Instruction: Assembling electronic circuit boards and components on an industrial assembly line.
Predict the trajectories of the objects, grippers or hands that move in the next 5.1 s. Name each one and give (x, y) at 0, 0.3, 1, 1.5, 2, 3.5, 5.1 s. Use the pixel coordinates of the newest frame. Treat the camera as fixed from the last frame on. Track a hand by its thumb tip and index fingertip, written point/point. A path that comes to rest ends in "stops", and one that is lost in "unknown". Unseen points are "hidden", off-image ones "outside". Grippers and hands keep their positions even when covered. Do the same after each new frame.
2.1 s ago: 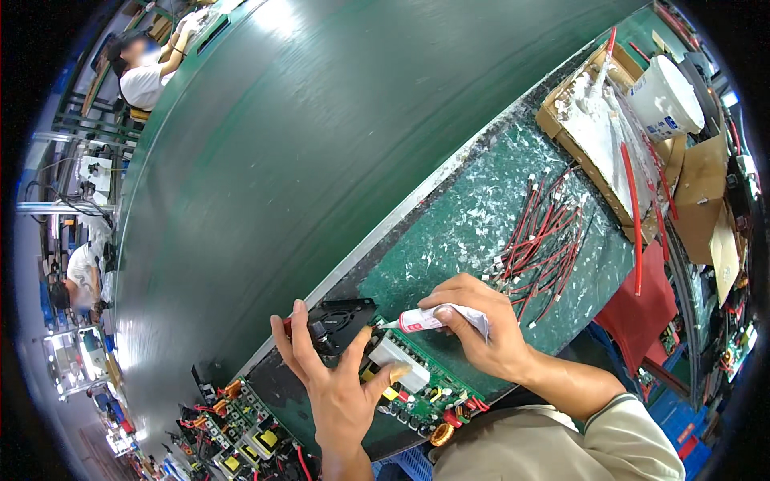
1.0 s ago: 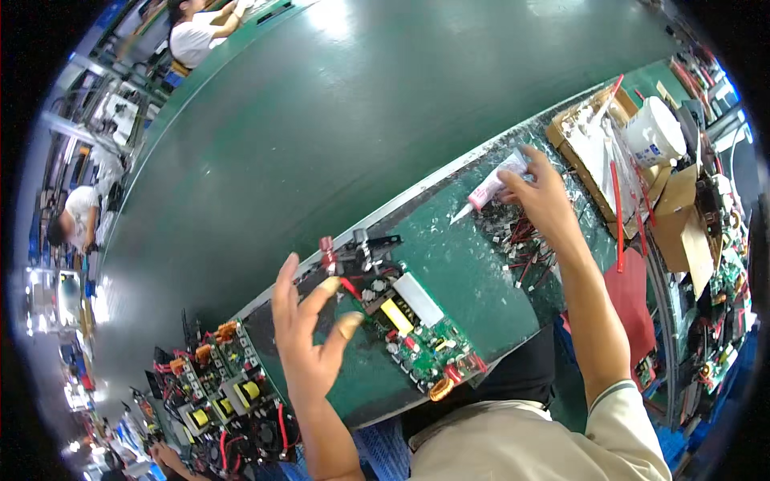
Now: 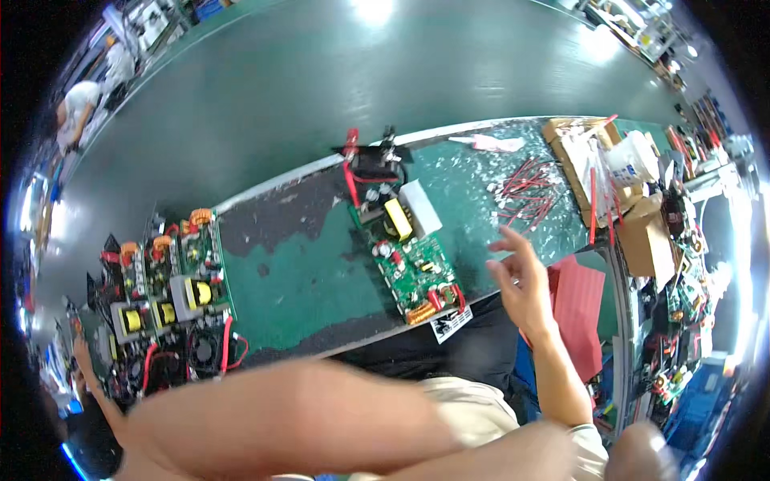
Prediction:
green circuit board assembly: (407, 250) (407, 250) (407, 250) (407, 250) (407, 250) (362, 238) (365, 228)
black vented socket panel: (451, 323) (451, 323) hidden hidden (454, 321) (472, 142) (472, 142)
left hand: (424, 448)/(439, 427) (351, 279)/(356, 253) (520, 453)/(553, 410) outside (305, 445)/(305, 339) (232, 272)/(211, 256) outside
right hand: (493, 268)/(501, 229) (479, 254)/(479, 225) (486, 260)/(483, 247) (483, 265)/(479, 254) (450, 325)/(461, 312) (521, 191)/(517, 179) (637, 167)/(634, 157)

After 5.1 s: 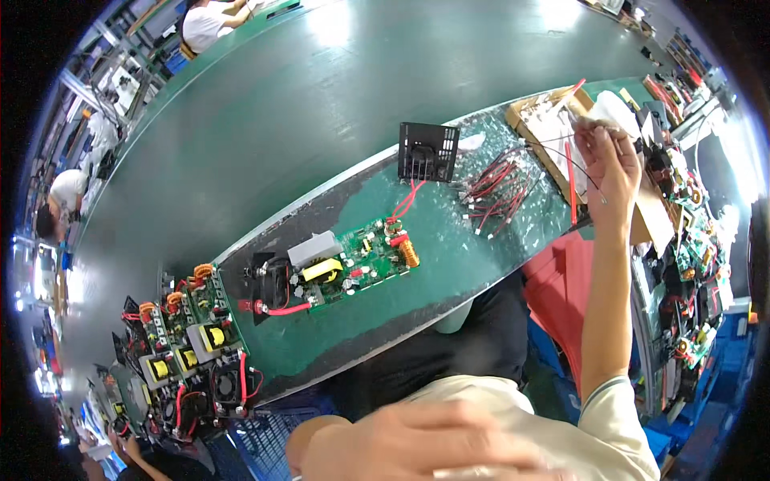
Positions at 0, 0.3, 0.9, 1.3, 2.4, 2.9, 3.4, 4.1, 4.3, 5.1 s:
green circuit board assembly: (340, 263) (340, 263) (340, 263) (340, 263) (340, 263) (307, 246) (319, 252) (333, 257) (331, 259) (352, 259)
thin red and black connector wire: (565, 147) (558, 149) (527, 198) (424, 272) (399, 259) (382, 244) (359, 254) (349, 247) (345, 248) (359, 232)
left hand: outside outside (427, 380)/(419, 325) (377, 279)/(356, 251) (358, 295)/(333, 268) (368, 309)/(348, 278) (379, 314)/(352, 272) (375, 306)/(349, 268) (373, 299)/(345, 265) (346, 239)/(349, 217)
right hand: (604, 133)/(599, 123) (591, 144)/(585, 135) (556, 183)/(553, 176) (449, 283)/(452, 256) (382, 270)/(378, 271) (372, 254)/(369, 246) (361, 261)/(356, 250) (356, 258)/(359, 248) (352, 258)/(355, 250) (373, 232)/(381, 225)

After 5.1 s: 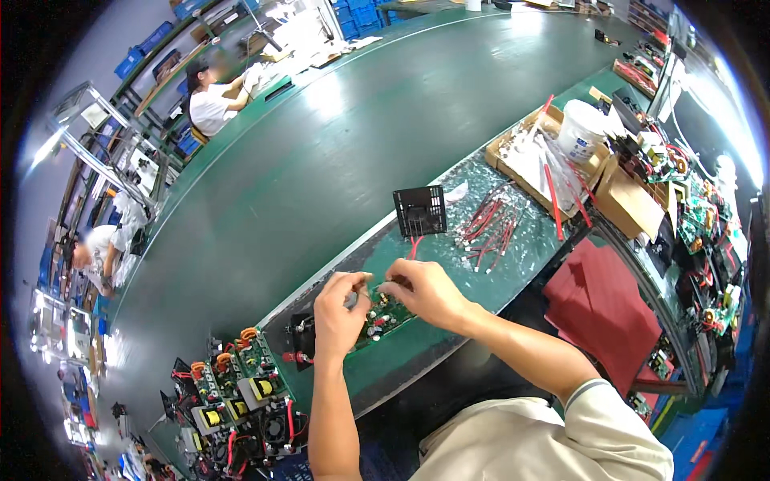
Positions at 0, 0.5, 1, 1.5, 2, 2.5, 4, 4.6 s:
black vented socket panel: (420, 210) (420, 210) (427, 209) (463, 216) (461, 240) (464, 251) (438, 256) (436, 242)
thin red and black connector wire: (375, 286) (387, 276) (356, 279) (359, 266) hidden hidden hidden hidden
left hand: (366, 294)/(365, 275) (390, 282)/(390, 273) (358, 267)/(354, 260) (363, 264)/(358, 258) (386, 272)/(380, 261) (406, 280)/(410, 269) (415, 291)/(418, 280) (413, 289)/(413, 278)
right hand: (386, 285)/(392, 278) (398, 269)/(404, 275) (440, 205)/(426, 183) (459, 207)/(460, 202) (482, 246)/(470, 234) (477, 272)/(478, 252) (451, 272)/(448, 264) (456, 262)/(455, 252)

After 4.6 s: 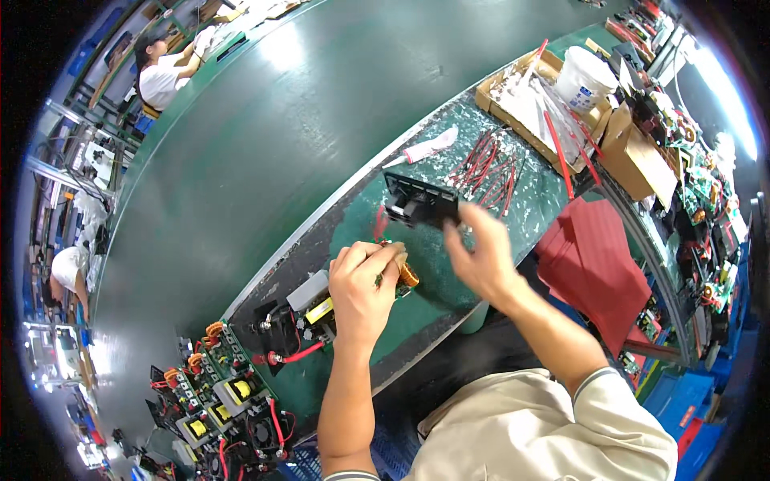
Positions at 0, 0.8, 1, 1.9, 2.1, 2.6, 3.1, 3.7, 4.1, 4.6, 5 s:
black vented socket panel: (420, 201) (410, 205) (402, 208) (393, 220) (388, 224) (375, 191) (375, 191) (370, 186) (356, 199) (370, 193) (370, 193)
thin red and black connector wire: hidden hidden hidden hidden hidden hidden hidden hidden (361, 239) (390, 271) (389, 265)
left hand: (395, 261)/(395, 247) (383, 258)/(387, 242) (380, 261)/(384, 244) (378, 260)/(379, 251) (378, 260)/(379, 252) (365, 259)/(369, 241) (377, 269)/(381, 257) (357, 249)/(359, 232) (363, 251)/(359, 240) (377, 279)/(381, 266) (374, 273)/(379, 261)
right hand: (446, 224)/(444, 212) (419, 244)/(414, 233) (411, 248)/(407, 239) (410, 254)/(401, 218) (404, 262)/(399, 226) (404, 242)/(414, 244) (389, 259)/(392, 275) (392, 200)/(402, 192) (383, 224)/(393, 216) (396, 260)/(398, 279) (392, 260)/(395, 275)

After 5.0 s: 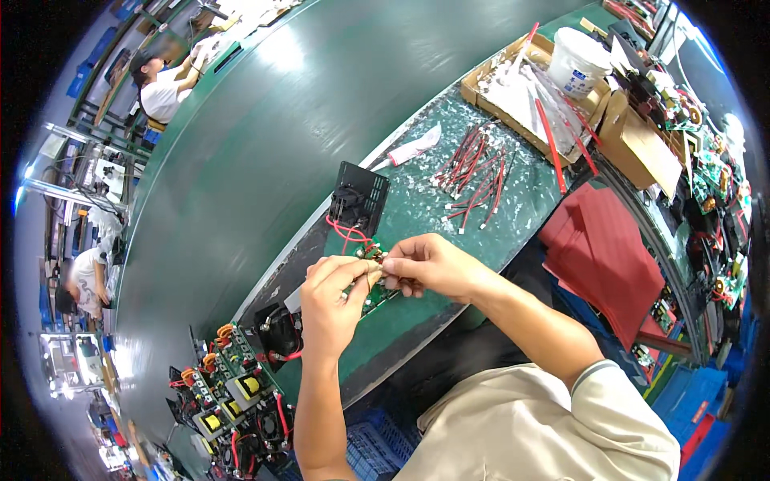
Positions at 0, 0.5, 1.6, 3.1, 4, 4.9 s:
green circuit board assembly: (337, 298) (337, 298) (337, 298) (341, 298) (348, 281) (337, 288)
thin red and black connector wire: (380, 267) (369, 258) hidden (335, 255) stops
long red-handled brush: (547, 138) (547, 138) (547, 138) (547, 138) (547, 138) (572, 118)
left hand: (366, 276)/(369, 264) (367, 270)/(366, 254) (358, 250)/(361, 236) (372, 315)/(332, 264) (377, 313)/(317, 269) (320, 283)/(298, 261)
right hand: (382, 263)/(387, 277) (380, 258)/(383, 260) (388, 240)/(377, 214) (392, 284)/(379, 244) (396, 299)/(373, 258) (549, 109)/(550, 101)

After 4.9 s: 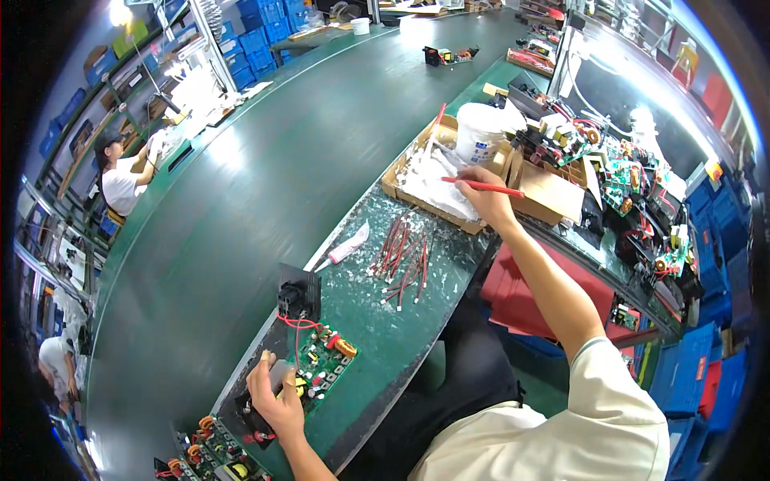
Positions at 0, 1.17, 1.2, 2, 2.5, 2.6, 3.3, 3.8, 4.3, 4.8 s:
long red-handled brush: (479, 185) (502, 165) (499, 168) (410, 348) (393, 366) (395, 362) (395, 378) (408, 281) (436, 322) (460, 275)
left hand: (288, 372)/(266, 353) (296, 371)/(274, 356) (298, 369)/(276, 355) (296, 354)/(278, 342) (291, 352)/(280, 340) (292, 350)/(279, 339) (295, 352)/(280, 339) (293, 352)/(279, 340) (293, 359)/(279, 345) (268, 392)/(236, 375)
right hand: (457, 184)/(458, 177) (483, 186)/(476, 178) (481, 183)/(473, 174) (371, 366)/(363, 363) (357, 377)/(346, 377) (356, 376)/(345, 376) (360, 385)/(348, 387) (380, 300)/(372, 292) (417, 336)/(405, 326) (429, 279)/(420, 272)

